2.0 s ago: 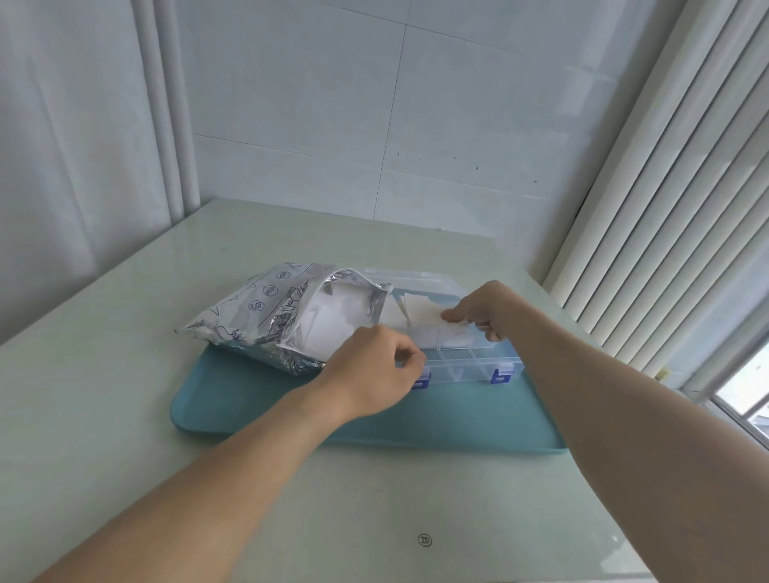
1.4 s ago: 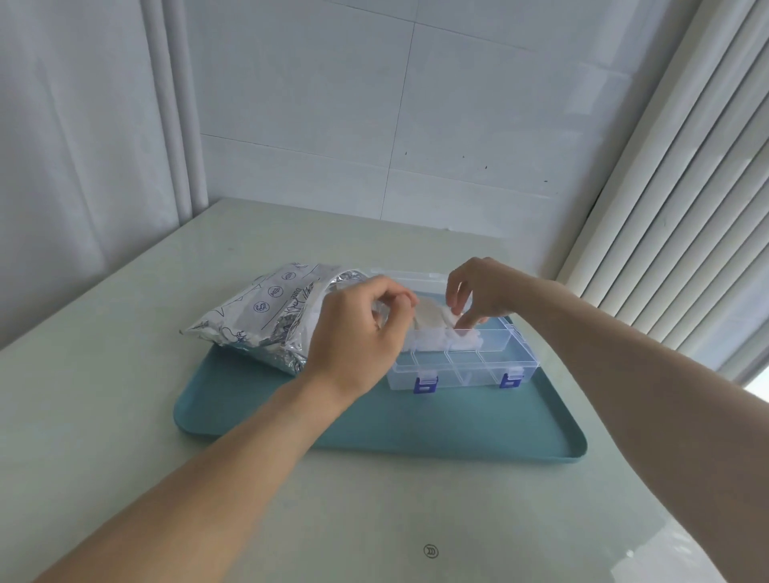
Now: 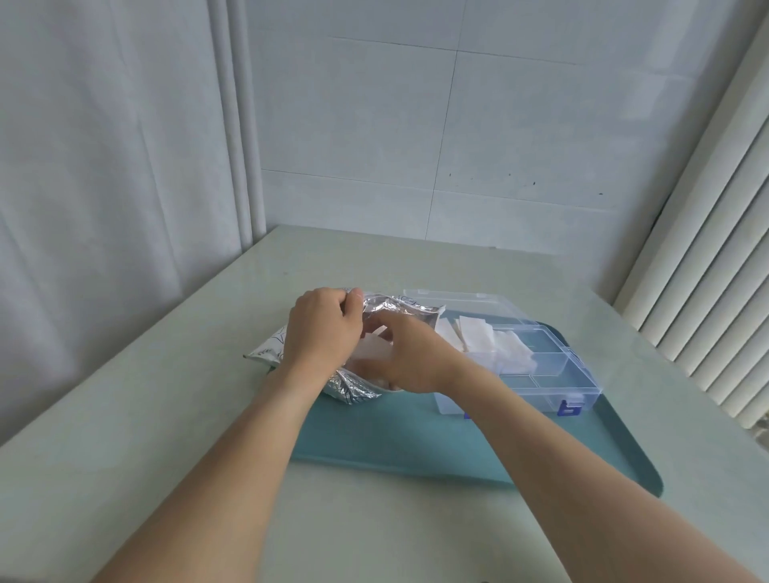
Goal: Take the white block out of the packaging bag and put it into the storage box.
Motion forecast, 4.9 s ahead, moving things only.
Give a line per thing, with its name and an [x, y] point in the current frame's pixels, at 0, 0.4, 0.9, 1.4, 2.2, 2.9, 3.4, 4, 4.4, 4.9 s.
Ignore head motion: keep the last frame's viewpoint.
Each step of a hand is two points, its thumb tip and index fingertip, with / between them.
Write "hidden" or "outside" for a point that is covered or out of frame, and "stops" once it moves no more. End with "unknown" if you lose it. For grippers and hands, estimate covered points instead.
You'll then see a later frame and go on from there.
small stack of white pads: [371, 349] [402, 333] [472, 347] [468, 337] [460, 341] [470, 366] [458, 328] [470, 328] [471, 336] [480, 341]
left hand: [354, 287]/[339, 327] [364, 286]/[353, 318] [475, 346]/[474, 330] [451, 331]/[467, 336] [449, 327]/[460, 328] [467, 349]/[474, 369] [438, 316]/[445, 320] [453, 323]/[482, 325] [459, 329]/[487, 334] [473, 341]/[483, 329]
right hand: [350, 368]/[359, 336] [395, 343]/[404, 332] [458, 374]/[474, 333] [492, 335]/[496, 330] [476, 344]/[491, 337] [481, 375]/[494, 369] [483, 339]/[480, 333] [472, 322]/[478, 338] [470, 324]/[484, 324] [485, 333]/[491, 322]

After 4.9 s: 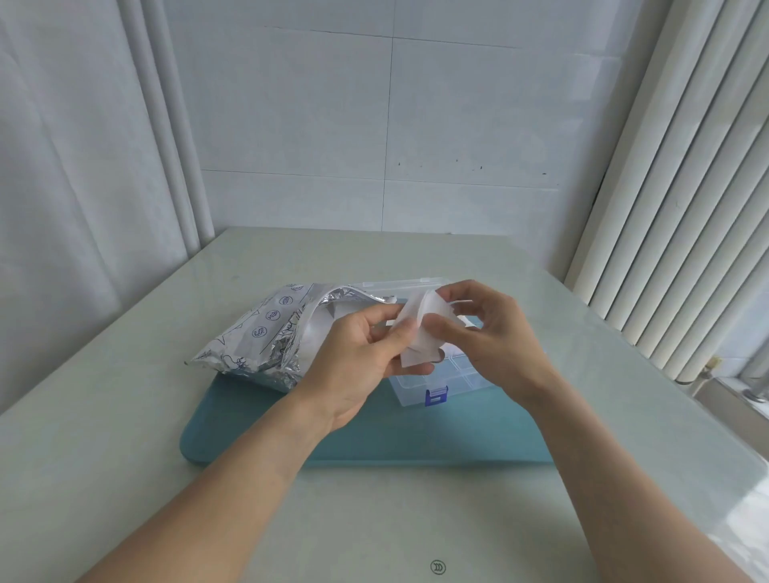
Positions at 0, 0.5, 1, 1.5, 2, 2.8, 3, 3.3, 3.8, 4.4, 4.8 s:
small stack of white pads: [423, 326] [438, 316] [426, 335] [428, 329] [425, 323] [411, 343] [404, 344] [400, 342] [458, 313] [459, 331] [456, 326]
left hand: [415, 327]/[425, 314] [421, 349]/[426, 341] [408, 337]/[415, 345] [412, 328]/[409, 338] [412, 320]/[429, 319] [446, 364]/[450, 369] [445, 357]/[457, 349] [432, 331]/[438, 351] [433, 366]/[429, 365] [426, 357]/[425, 367] [327, 275]/[317, 272]
right hand: [427, 318]/[432, 306] [470, 276]/[479, 282] [431, 330]/[432, 310] [435, 312]/[442, 314] [431, 306]/[434, 301] [388, 392]/[385, 330] [406, 387]/[395, 356] [418, 350]/[415, 345] [470, 313]/[463, 313] [457, 325]/[454, 314] [414, 284]/[412, 286]

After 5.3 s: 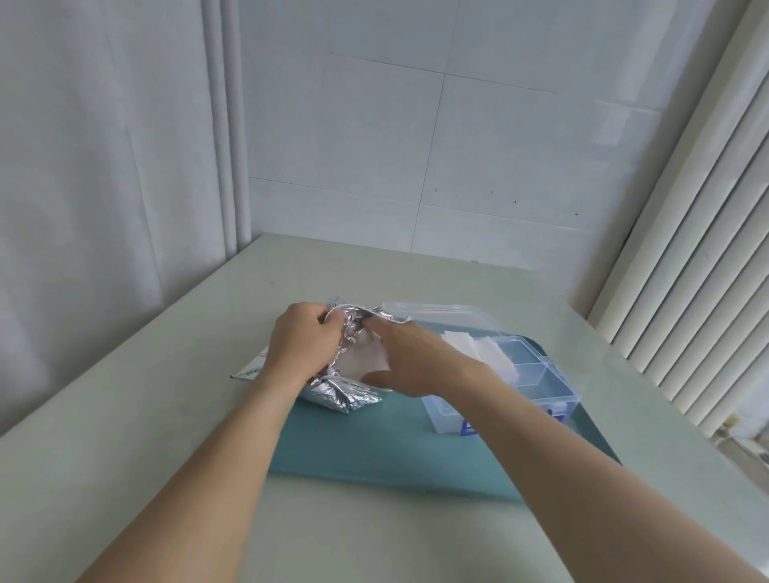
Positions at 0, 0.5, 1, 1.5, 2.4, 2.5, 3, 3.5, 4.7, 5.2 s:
silver foil packaging bag: [330, 358] [325, 355] [326, 359] [329, 358] [300, 356] [292, 354] [288, 341] [308, 342] stops
large bunch of white pads: hidden [358, 351] [370, 346] [365, 342] [390, 347] [391, 345] [427, 339] [455, 333] [458, 356] [464, 360]
left hand: [336, 311]/[323, 339] [325, 300]/[327, 323] [336, 299]/[340, 314] [330, 298]/[338, 312] [376, 344]/[388, 309] [361, 337]/[381, 306] [383, 337]/[378, 295] [470, 330]/[461, 367] [469, 376]/[470, 352] [474, 366]/[478, 356]
right hand: [363, 376]/[364, 323] [375, 341]/[358, 342] [378, 344]/[379, 328] [366, 349]/[397, 354] [399, 347]/[390, 352] [404, 344]/[401, 351] [441, 341]/[440, 346] [473, 339]/[470, 343] [491, 336]/[497, 330] [486, 344]/[490, 354]

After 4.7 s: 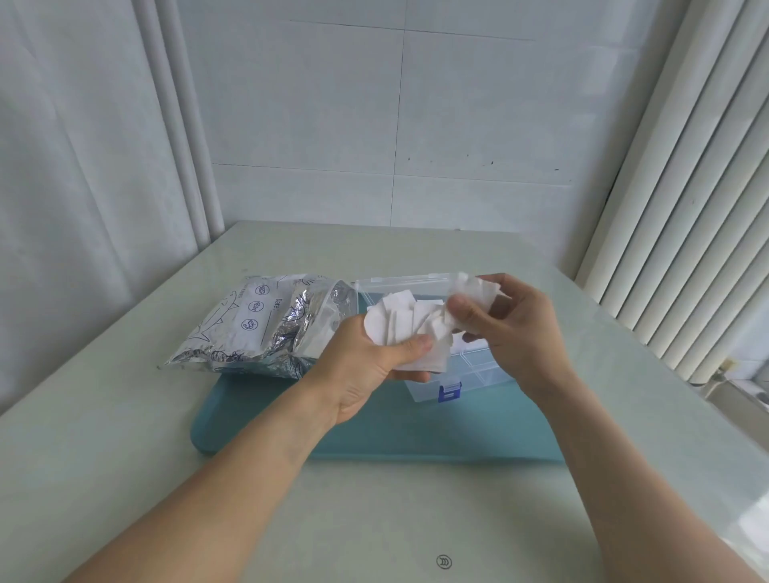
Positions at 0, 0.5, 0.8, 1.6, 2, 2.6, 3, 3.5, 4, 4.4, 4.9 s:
large bunch of white pads: [421, 325] [425, 328] [421, 325] [403, 317] [408, 314] [417, 321] [417, 324] [424, 320] [418, 322] [424, 342] [429, 350]
left hand: [431, 343]/[432, 319] [433, 333]/[439, 323] [431, 339]/[431, 318] [418, 325]/[410, 312] [412, 319]/[404, 306] [417, 323]/[434, 311] [420, 327]/[440, 315] [413, 333]/[425, 319] [416, 334]/[426, 323] [426, 357]/[437, 351] [431, 367]/[436, 362]
right hand: [453, 301]/[460, 294] [447, 309]/[452, 319] [453, 305]/[443, 307] [435, 315]/[442, 334] [452, 313]/[460, 293] [438, 314]/[447, 321] [428, 315]/[447, 315] [455, 297]/[447, 289] [438, 315]/[435, 304] [429, 339]/[430, 325] [456, 373]/[446, 327]

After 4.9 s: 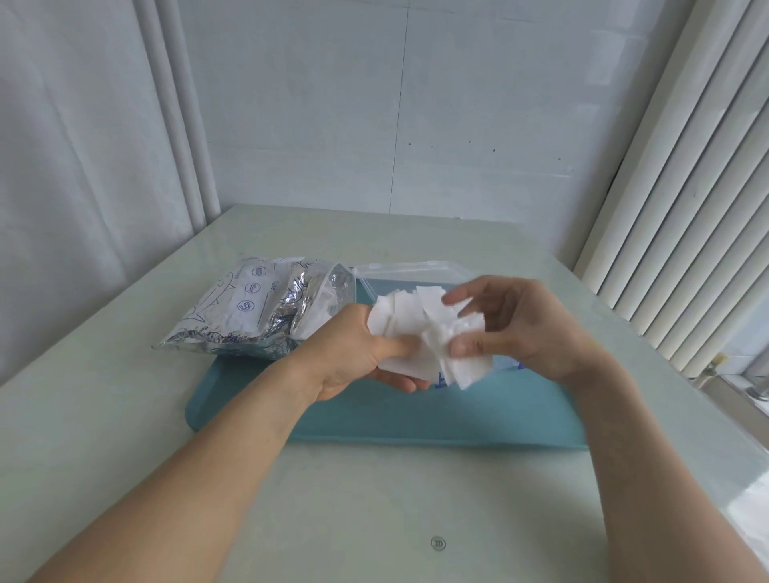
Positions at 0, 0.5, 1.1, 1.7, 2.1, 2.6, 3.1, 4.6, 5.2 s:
large bunch of white pads: [428, 333] [416, 331] [422, 309] [414, 305] [418, 304] [417, 298] [424, 307] [436, 300] [422, 307]
left hand: [428, 350]/[433, 346] [417, 317]/[436, 345] [410, 295]/[428, 305] [410, 305]/[423, 308] [399, 305]/[415, 311] [408, 316]/[411, 314] [405, 306]/[426, 321] [405, 299]/[425, 314] [406, 311]/[414, 296]
right hand: [454, 356]/[445, 310] [422, 360]/[432, 338] [438, 306]/[442, 302] [419, 308]/[422, 301] [421, 306]/[430, 326] [428, 319]/[434, 300] [423, 316]/[437, 307] [443, 300]/[447, 291] [427, 305]/[420, 292]

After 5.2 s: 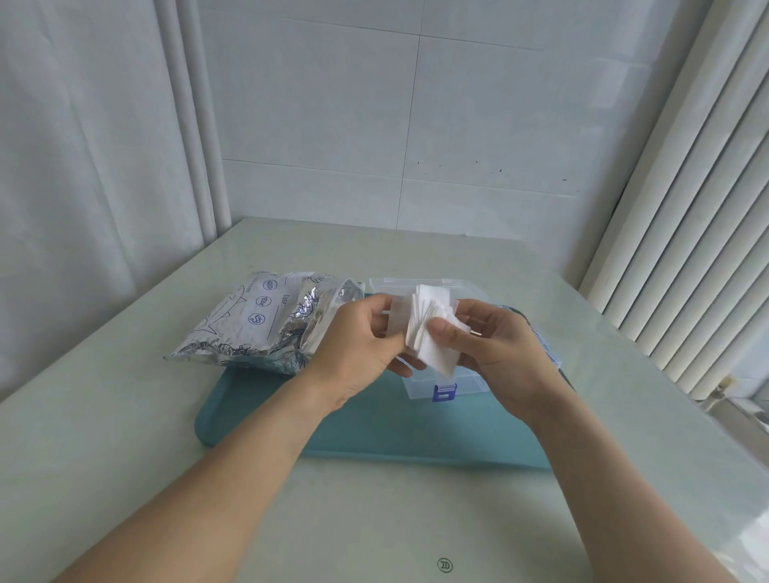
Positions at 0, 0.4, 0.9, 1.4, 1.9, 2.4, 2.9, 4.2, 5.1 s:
large bunch of white pads: [430, 326] [437, 324] [437, 329] [456, 315] [443, 327] [435, 319] [432, 317] [443, 325] [432, 319]
left hand: [415, 329]/[422, 315] [405, 307]/[413, 306] [414, 322]/[420, 321] [408, 309]/[400, 318] [415, 335]/[424, 337] [406, 310]/[418, 320] [407, 321]/[417, 320] [412, 300]/[441, 327] [418, 297]/[441, 321]
right hand: [436, 324]/[428, 311] [447, 323]/[436, 316] [441, 329]/[442, 319] [463, 318]/[470, 302] [441, 323]/[444, 313] [450, 317]/[453, 315] [443, 315]/[453, 320] [440, 318]/[449, 314] [437, 311]/[434, 312]

